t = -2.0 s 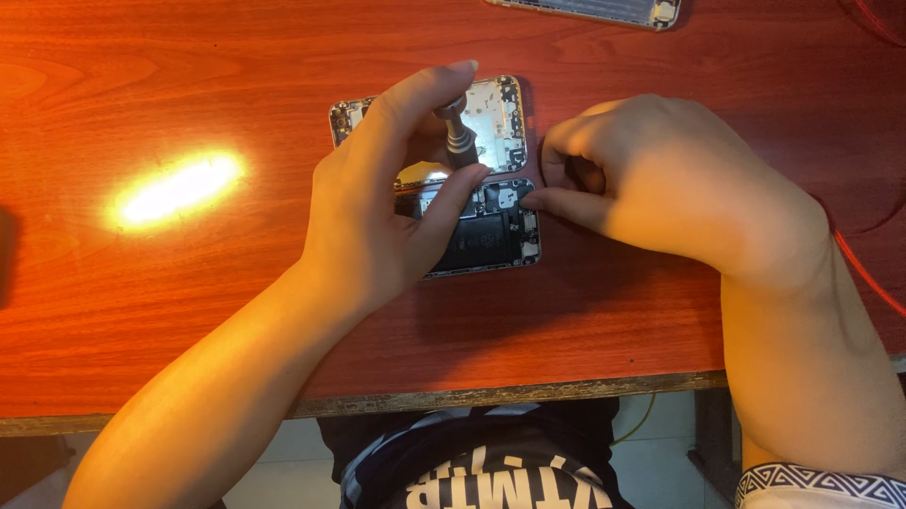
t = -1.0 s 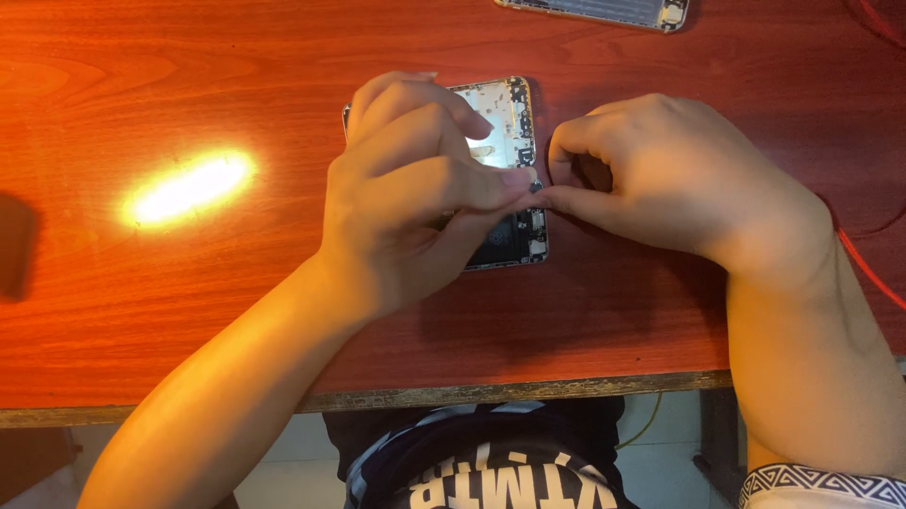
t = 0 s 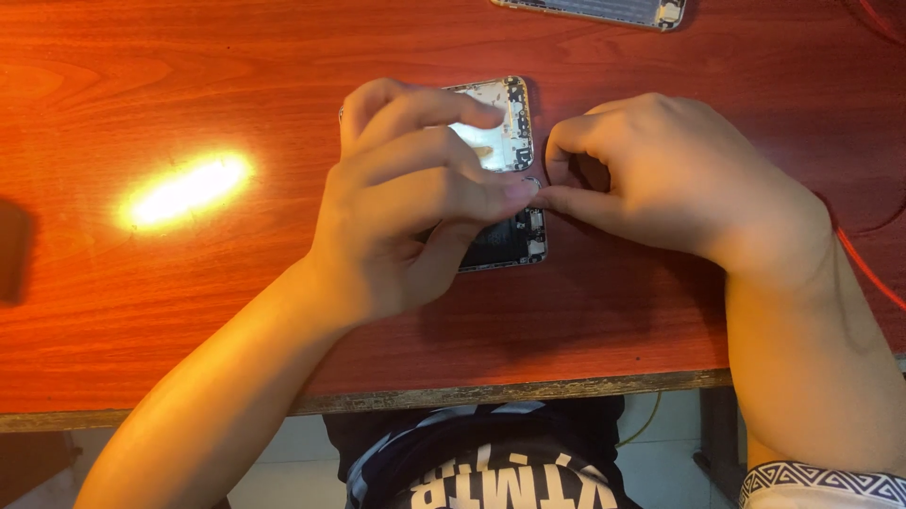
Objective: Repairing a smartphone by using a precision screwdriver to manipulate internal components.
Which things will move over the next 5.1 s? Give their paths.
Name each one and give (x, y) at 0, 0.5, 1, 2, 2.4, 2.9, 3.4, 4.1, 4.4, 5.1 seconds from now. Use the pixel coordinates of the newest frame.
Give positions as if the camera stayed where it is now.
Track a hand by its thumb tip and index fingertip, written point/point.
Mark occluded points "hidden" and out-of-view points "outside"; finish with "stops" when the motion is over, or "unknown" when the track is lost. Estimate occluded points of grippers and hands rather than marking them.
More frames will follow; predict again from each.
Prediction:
silver precision screwdriver: hidden hidden (492, 153) (441, 112) (434, 112) (432, 110) (428, 108) (450, 136) (517, 173) (491, 172)
left hand: (503, 183)/(517, 206) (479, 180)/(512, 184) (502, 183)/(495, 95) (479, 141)/(390, 45) (480, 146)/(383, 44) (478, 142)/(380, 44) (477, 141)/(377, 42) (490, 170)/(407, 78) (525, 200)/(533, 121) outside
right hand: (538, 200)/(583, 194) (544, 202)/(587, 196) (542, 206)/(590, 200) (518, 205)/(541, 195) (512, 198)/(527, 192) (524, 193)/(526, 191) (506, 195)/(516, 167) (507, 201)/(516, 184) (533, 185)/(546, 197) (527, 158)/(527, 159)

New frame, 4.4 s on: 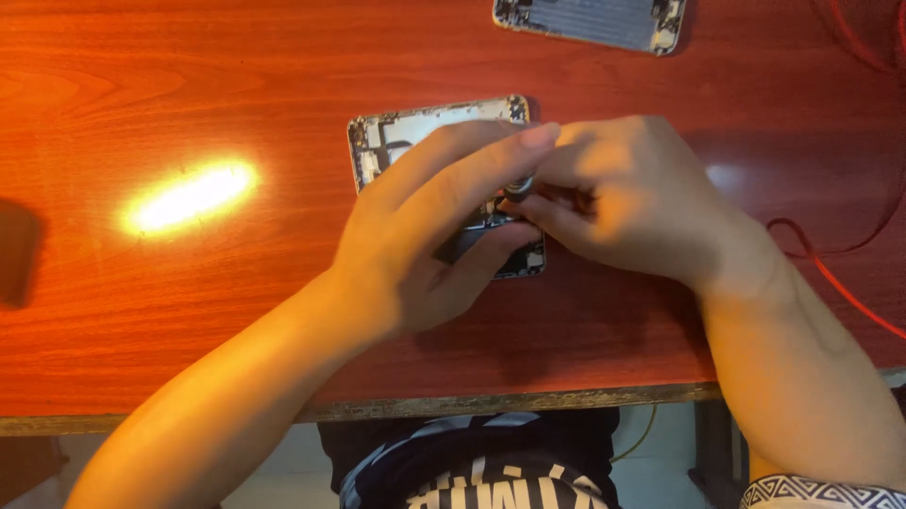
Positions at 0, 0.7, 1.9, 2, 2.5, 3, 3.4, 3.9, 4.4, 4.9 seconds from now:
silver precision screwdriver: (518, 185) (493, 185) hidden hidden hidden hidden (479, 201) (500, 207) (519, 199) (523, 189)
left hand: (527, 212)/(536, 138) outside (483, 218)/(498, 188) (484, 213)/(500, 182) (488, 224)/(496, 185) (491, 208)/(512, 183) (480, 209)/(479, 153) (509, 227)/(493, 161) (526, 221)/(521, 156) (528, 211)/(529, 143)
right hand: (533, 197)/(546, 210) (528, 171)/(528, 172) (485, 222)/(529, 230) (492, 216)/(519, 230) (491, 228)/(541, 232) (501, 217)/(550, 226) (513, 237)/(511, 204) (531, 218)/(579, 216) (528, 208)/(579, 216) (537, 207)/(577, 211)

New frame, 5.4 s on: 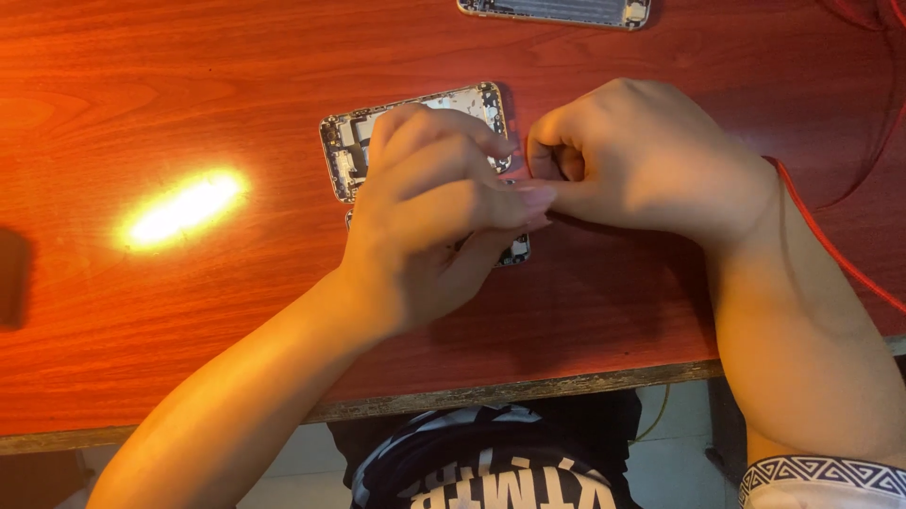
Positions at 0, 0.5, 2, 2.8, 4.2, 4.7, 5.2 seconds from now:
left hand: (535, 196)/(538, 211) (534, 208)/(576, 228) (565, 219)/(569, 224) (504, 191)/(557, 209) (484, 174)/(473, 93) (489, 182)/(471, 96) (484, 175)/(453, 87)
right hand: (529, 194)/(559, 193) (576, 187)/(569, 206) (565, 197)/(574, 201) (549, 193)/(578, 189) (516, 192)/(569, 193) (509, 190)/(565, 196) (509, 211)/(516, 201)

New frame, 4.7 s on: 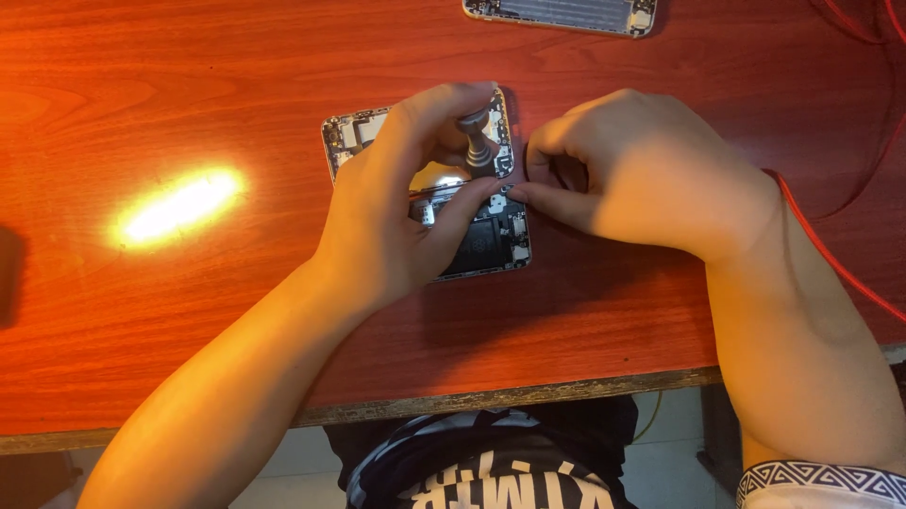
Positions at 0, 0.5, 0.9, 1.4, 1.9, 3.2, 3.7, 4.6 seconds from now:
silver precision screwdriver: (480, 151) (471, 150) (472, 158) (468, 157) (500, 186) (497, 184) hidden hidden
left hand: (493, 186)/(477, 100) (488, 179)/(460, 90) (490, 183)/(455, 106) (485, 182)/(449, 106) (518, 210)/(507, 135) (513, 206)/(504, 137) (549, 241)/(550, 255) (501, 215)/(541, 247)
right hand: (512, 193)/(568, 200) (512, 215)/(519, 205) (496, 206)/(535, 206) (515, 196)/(521, 190) (526, 202)/(583, 205) (525, 202)/(580, 203) (523, 206)/(577, 208) (546, 238)/(576, 220)

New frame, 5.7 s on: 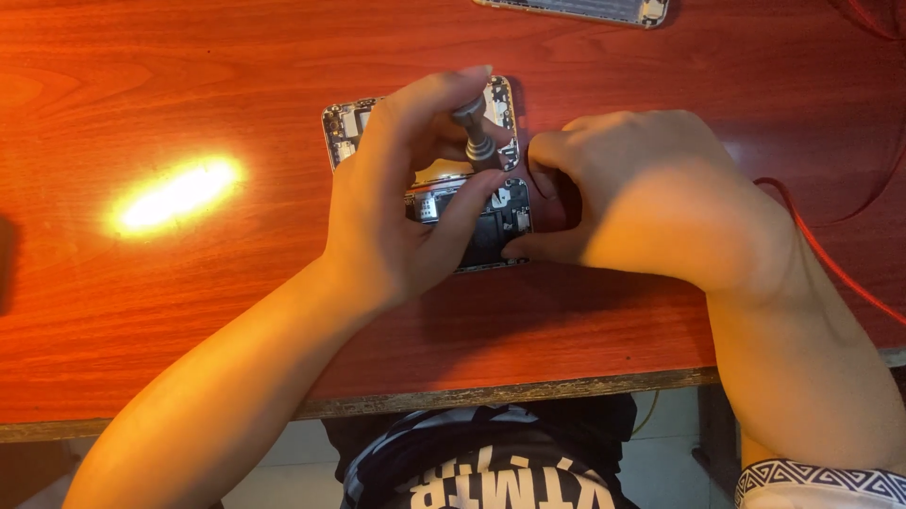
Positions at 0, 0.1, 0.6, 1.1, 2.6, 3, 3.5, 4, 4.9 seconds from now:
silver precision screwdriver: (480, 144) (481, 147) (475, 146) (470, 151) (398, 143) (397, 143) (400, 146) (401, 146) hidden
left hand: (496, 172)/(469, 83) (497, 175)/(470, 85) (497, 177)/(455, 80) (493, 181)/(448, 96) (426, 170)/(379, 87) (422, 168)/(374, 85) (424, 171)/(378, 91) (424, 171)/(379, 91) (463, 208)/(441, 207)
right hand: (511, 248)/(565, 197) (515, 245)/(573, 208) (515, 208)/(557, 211) (501, 207)/(536, 216) (533, 200)/(586, 195) (533, 201)/(585, 193) stops

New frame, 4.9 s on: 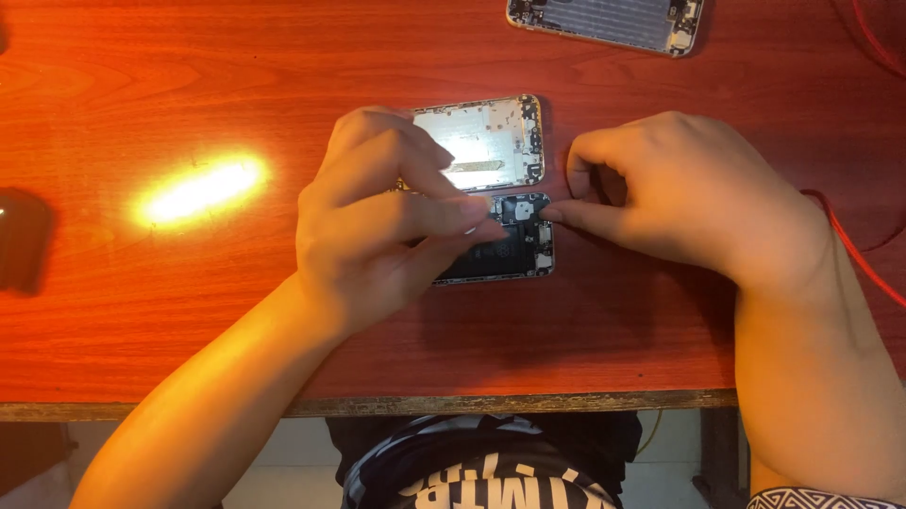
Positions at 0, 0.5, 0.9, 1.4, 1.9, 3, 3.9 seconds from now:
silver precision screwdriver: hidden hidden hidden hidden (461, 181) (489, 177) (499, 174)
left hand: (497, 219)/(478, 217) (492, 199)/(454, 207) (490, 224)/(457, 216) (494, 224)/(458, 228) (461, 203)/(466, 139) (502, 206)/(467, 141) (510, 204)/(489, 138)
right hand: (558, 214)/(604, 208) (558, 214)/(607, 210) (563, 214)/(604, 208) (560, 214)/(606, 205) (566, 215)/(602, 204) (522, 219)/(543, 221) (538, 215)/(560, 220)

